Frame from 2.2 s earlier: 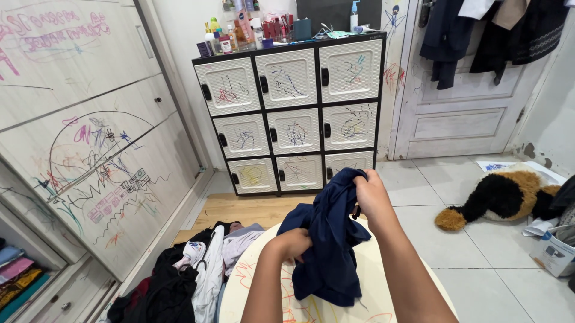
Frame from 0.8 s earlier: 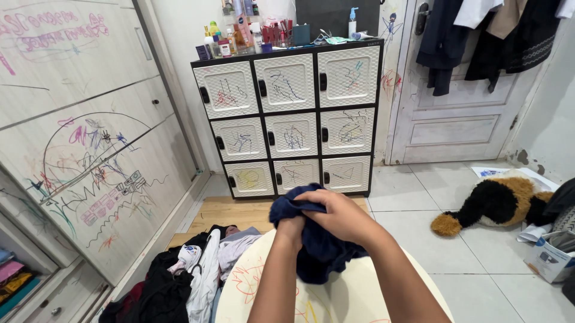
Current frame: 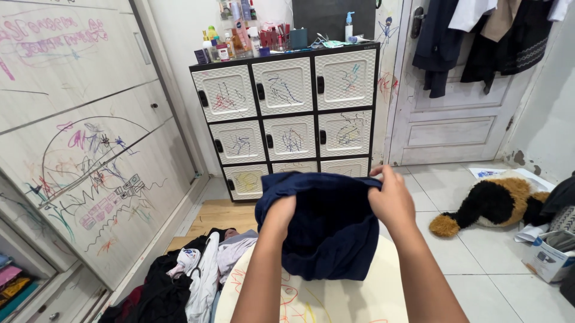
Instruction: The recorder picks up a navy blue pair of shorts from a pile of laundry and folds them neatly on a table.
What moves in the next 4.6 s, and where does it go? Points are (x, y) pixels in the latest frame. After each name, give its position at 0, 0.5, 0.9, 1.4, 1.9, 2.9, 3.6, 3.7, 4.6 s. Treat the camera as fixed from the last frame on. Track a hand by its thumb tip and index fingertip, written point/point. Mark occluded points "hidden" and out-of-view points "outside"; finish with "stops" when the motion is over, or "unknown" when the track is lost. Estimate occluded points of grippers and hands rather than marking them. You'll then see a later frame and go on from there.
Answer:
navy blue shorts: (323, 226) (327, 233) (343, 241) (331, 264) (323, 249) (313, 211) (314, 213) (321, 209) (343, 203)
left hand: (293, 179)/(292, 182) (312, 218)/(303, 206) (328, 266)/(319, 260) (331, 217)/(331, 220) (302, 192)/(294, 194) (309, 118)/(309, 122) (304, 137)/(305, 144) (300, 146)/(301, 156) (269, 158)/(254, 171)
right hand: (376, 189)/(376, 174) (370, 185)/(369, 173) (404, 191)/(403, 176) (340, 212)/(330, 210) (351, 216)/(348, 215) (341, 146)/(325, 133) (326, 143)/(314, 133) (343, 136)/(333, 126) (424, 91)/(406, 88)

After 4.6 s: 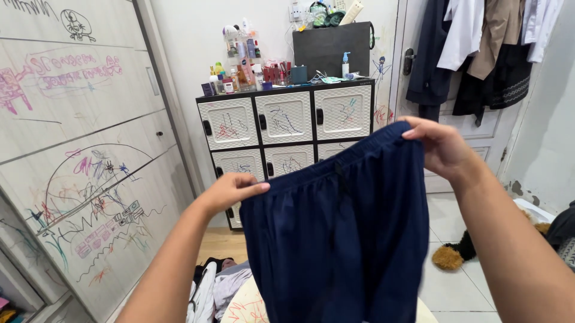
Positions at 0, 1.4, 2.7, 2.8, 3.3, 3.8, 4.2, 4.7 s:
navy blue shorts: (337, 233) (323, 199) (328, 237) (327, 234) (341, 225) (327, 226) (372, 230) (397, 239)
left hand: (266, 188)/(251, 200) (228, 127)/(235, 121) (313, 154)/(318, 146) (313, 155)/(304, 130) (313, 173)/(317, 154) (298, 159)/(299, 143) (342, 180)/(342, 170) (372, 154)/(367, 172)
right hand: (409, 129)/(393, 126) (412, 117)/(408, 109) (322, 155)/(326, 140) (329, 150)/(330, 135) (366, 137)/(360, 121) (359, 151)/(349, 140) (397, 139)/(385, 132) (382, 148)/(368, 136)

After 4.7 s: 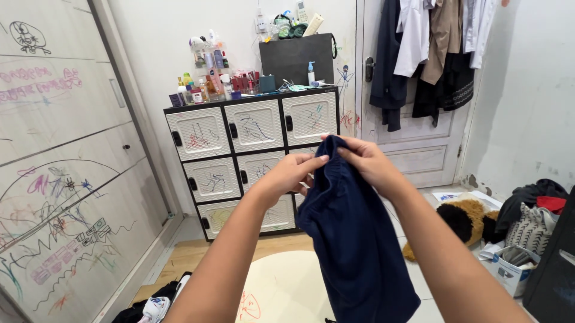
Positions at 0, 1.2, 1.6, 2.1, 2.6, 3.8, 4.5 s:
navy blue shorts: (355, 235) (311, 230) (315, 228) (317, 240) (302, 244) (278, 243) (284, 276)
left hand: (327, 158)/(326, 174) (267, 183)/(260, 173) (257, 184)/(266, 178) (280, 155)/(280, 170) (278, 173)/(277, 157) (195, 192)/(193, 177) (194, 225)/(198, 216)
right hand: (337, 151)/(324, 140) (329, 140)/(322, 136) (339, 136)/(331, 131) (308, 152)/(301, 153) (291, 166)/(288, 159) (333, 229)/(331, 230) (348, 270)/(343, 262)

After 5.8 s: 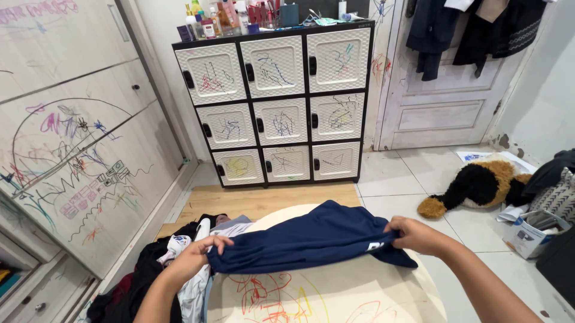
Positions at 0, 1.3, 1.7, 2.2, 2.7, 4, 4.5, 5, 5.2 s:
navy blue shorts: (310, 239) (308, 267) (309, 266) (310, 262) (310, 261) (307, 261) (297, 264) stops
left hand: (215, 264)/(220, 255) (229, 239)/(216, 241) (220, 251)/(208, 244) (222, 254)/(212, 245) stops
right hand: (394, 245)/(388, 238) (371, 228)/(378, 229) (387, 202)/(389, 208) (384, 207)/(381, 202) (395, 227)/(405, 230) (377, 234)/(394, 234) (336, 219)/(330, 218) (354, 234)/(362, 236) (369, 221)/(365, 226)

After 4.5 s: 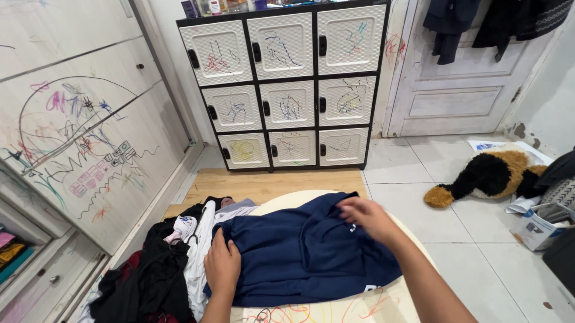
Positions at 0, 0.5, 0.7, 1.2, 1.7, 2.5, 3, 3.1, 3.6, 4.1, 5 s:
navy blue shorts: (304, 253) (306, 251) (308, 251) (307, 249) (309, 249) (317, 250) (314, 253) (313, 254) (315, 254) (320, 254) (317, 247)
left hand: (230, 242)/(219, 230) (230, 241)/(219, 230) (230, 242)/(219, 230) (229, 241)/(219, 229) (226, 241)/(216, 228) (226, 241)/(217, 228) (227, 243)/(217, 230) (226, 243)/(216, 229) (227, 242)/(218, 230) (228, 239)/(214, 236) (210, 229)/(213, 239)
right hand: (346, 208)/(339, 207) (363, 224)/(370, 226) (378, 211)/(374, 216) (365, 210)/(357, 217) (399, 203)/(402, 187) (414, 243)/(409, 231) (313, 226)/(319, 220) (294, 251)/(301, 232) (358, 219)/(359, 218) (396, 232)/(411, 236) (420, 215)/(418, 213)

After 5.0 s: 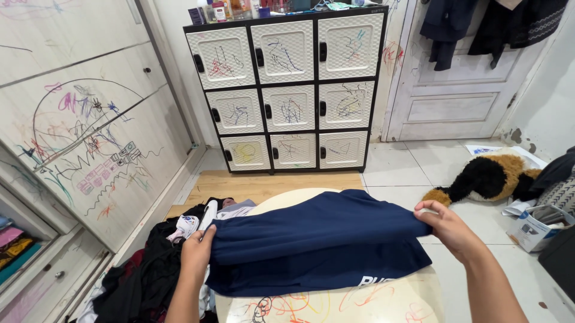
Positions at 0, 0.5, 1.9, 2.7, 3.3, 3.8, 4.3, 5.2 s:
navy blue shorts: (316, 244) (321, 250) (305, 253) (330, 256) (347, 242) (357, 253) (348, 247) (336, 229)
left hand: (213, 226)/(216, 236) (230, 245)/(211, 245) (226, 224)/(218, 225) (284, 217)/(295, 213) (277, 226)/(273, 214) (316, 235)/(314, 221) (307, 231)/(305, 213) (297, 243)/(288, 237)
right hand: (417, 213)/(415, 212) (392, 223)/(400, 224) (295, 232)/(295, 233) (298, 228)/(313, 212) (357, 196)/(351, 194) (384, 228)/(392, 227) (370, 219)/(382, 207) (357, 226)/(354, 212)

